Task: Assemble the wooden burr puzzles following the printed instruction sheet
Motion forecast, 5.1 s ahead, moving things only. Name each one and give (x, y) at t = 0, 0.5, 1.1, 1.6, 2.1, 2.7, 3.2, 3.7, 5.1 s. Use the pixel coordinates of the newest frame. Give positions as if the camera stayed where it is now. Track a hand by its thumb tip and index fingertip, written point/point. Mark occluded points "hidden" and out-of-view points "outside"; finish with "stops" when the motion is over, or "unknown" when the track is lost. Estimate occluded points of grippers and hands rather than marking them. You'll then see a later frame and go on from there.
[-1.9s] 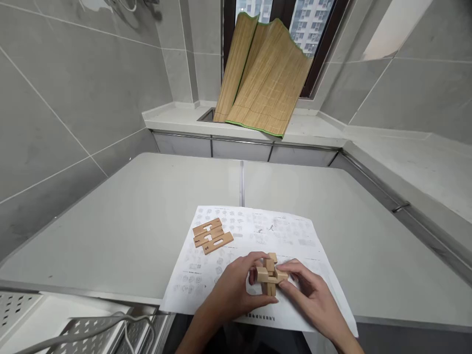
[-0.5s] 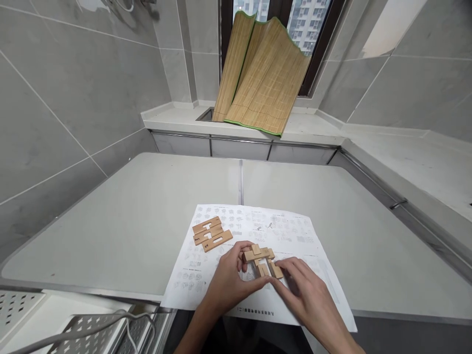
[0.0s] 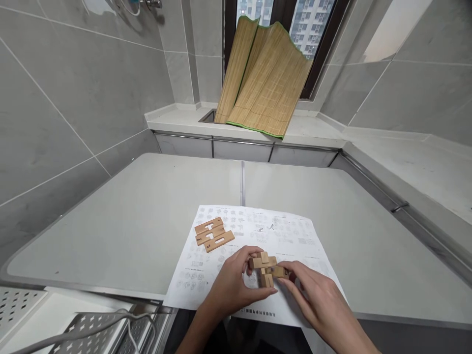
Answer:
six-piece wooden burr puzzle: (267, 268) (268, 278) (269, 278) (283, 259) (310, 224) (322, 234) stops
flat wooden piece with closed slot: (220, 241) (220, 241) (220, 241) (220, 241) (220, 241) (220, 241) (220, 240) (231, 249) (254, 252)
flat notched wooden piece: (210, 234) (210, 234) (210, 234) (210, 234) (210, 234) (210, 234) (211, 233) (221, 243) (227, 246)
flat notched wooden piece: (209, 225) (209, 225) (209, 225) (209, 225) (209, 225) (209, 225) (210, 225) (222, 233) hidden
left hand: (274, 293)/(264, 259) (278, 309)/(272, 267) (279, 311)/(273, 262) (275, 298)/(266, 247) (268, 280)/(269, 269) (265, 274)/(267, 273) (216, 246)/(207, 225) (225, 263)/(215, 235) (215, 254)/(216, 266)
right hand: (284, 279)/(278, 275) (281, 289)/(273, 282) (282, 276)/(282, 291) (295, 262)/(297, 276) (316, 226)/(321, 239) (315, 259)/(319, 271) (317, 258)/(322, 271) (316, 258)/(321, 272) (251, 270)/(258, 245)

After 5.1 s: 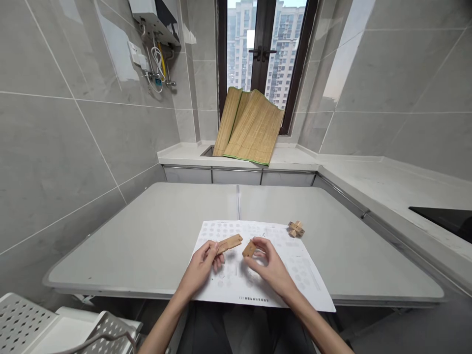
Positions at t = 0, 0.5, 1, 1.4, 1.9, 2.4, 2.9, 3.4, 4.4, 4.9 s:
flat wooden piece with closed slot: (250, 250) (266, 258) (265, 265) (266, 268) (267, 272) (267, 273) (267, 275) (267, 273) (264, 276) (266, 279)
flat notched wooden piece: (229, 244) (246, 257) (247, 266) (248, 269) (249, 271) (250, 272) (254, 274) (255, 274) (267, 276) (265, 277)
left hand: (220, 244)/(221, 258) (239, 251)/(242, 266) (243, 258)/(234, 276) (244, 260)/(234, 280) (244, 263)/(235, 283) (245, 264)/(236, 284) (249, 264)/(238, 286) (250, 265)/(240, 287) (260, 268)/(251, 290) (257, 268)/(246, 291)
right hand: (247, 258)/(252, 242) (265, 284)/(272, 244) (267, 295)/(269, 252) (270, 298)/(271, 256) (269, 303)/(270, 263) (270, 303)/(274, 266) (270, 307)/(272, 270) (272, 306)/(273, 272) (268, 308)/(269, 274) (271, 310)/(269, 274)

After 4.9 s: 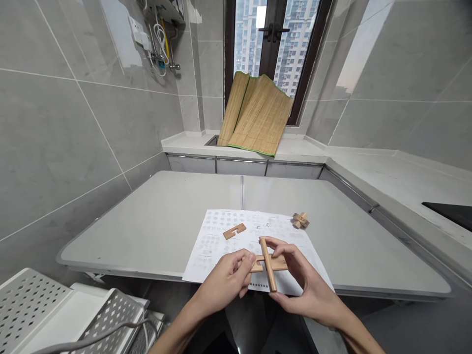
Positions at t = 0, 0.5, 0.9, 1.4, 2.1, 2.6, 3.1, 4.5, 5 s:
flat wooden piece with closed slot: (268, 265) (269, 267) (270, 266) (268, 266) (222, 236) (222, 237) (228, 234) (237, 238) (237, 242)
flat notched wooden piece: (268, 264) (268, 265) (267, 265) (266, 265) (224, 244) (224, 246) (229, 244) (238, 248) (242, 252)
flat notched wooden piece: (235, 231) (235, 231) (235, 231) (235, 231) (237, 229) (239, 228) (263, 224) (238, 236) (245, 241)
left hand: (261, 254)/(248, 275) (261, 256)/(249, 278) (260, 255)/(248, 278) (259, 255)/(248, 278) (229, 247)/(231, 248) (226, 242)/(231, 246) (230, 240)/(234, 243) (243, 248)/(247, 258) (246, 253)/(246, 266)
right hand: (273, 295)/(272, 261) (275, 298)/(274, 263) (275, 297)/(275, 263) (273, 296)/(272, 262) (236, 235)/(229, 231) (235, 227)/(237, 225) (259, 212)/(263, 225) (249, 234)/(246, 241) (253, 241)/(249, 249)

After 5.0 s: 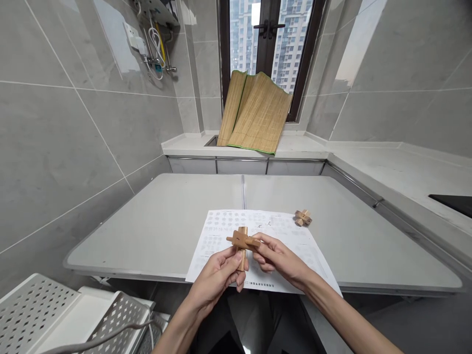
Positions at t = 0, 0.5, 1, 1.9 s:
flat wooden piece with closed slot: (237, 242) (246, 243) (251, 240) (259, 243)
flat notched wooden piece: (243, 252) (251, 254) (256, 250) (259, 248)
flat notched wooden piece: (246, 241) (256, 244) (260, 239) (254, 242)
left hand: (247, 252)/(248, 266) (258, 255)/(257, 242) (263, 247)/(250, 230) (262, 252)/(254, 233)
right hand: (254, 240)/(250, 249) (263, 246)/(258, 255) (267, 242)/(256, 241) (265, 248)/(267, 264)

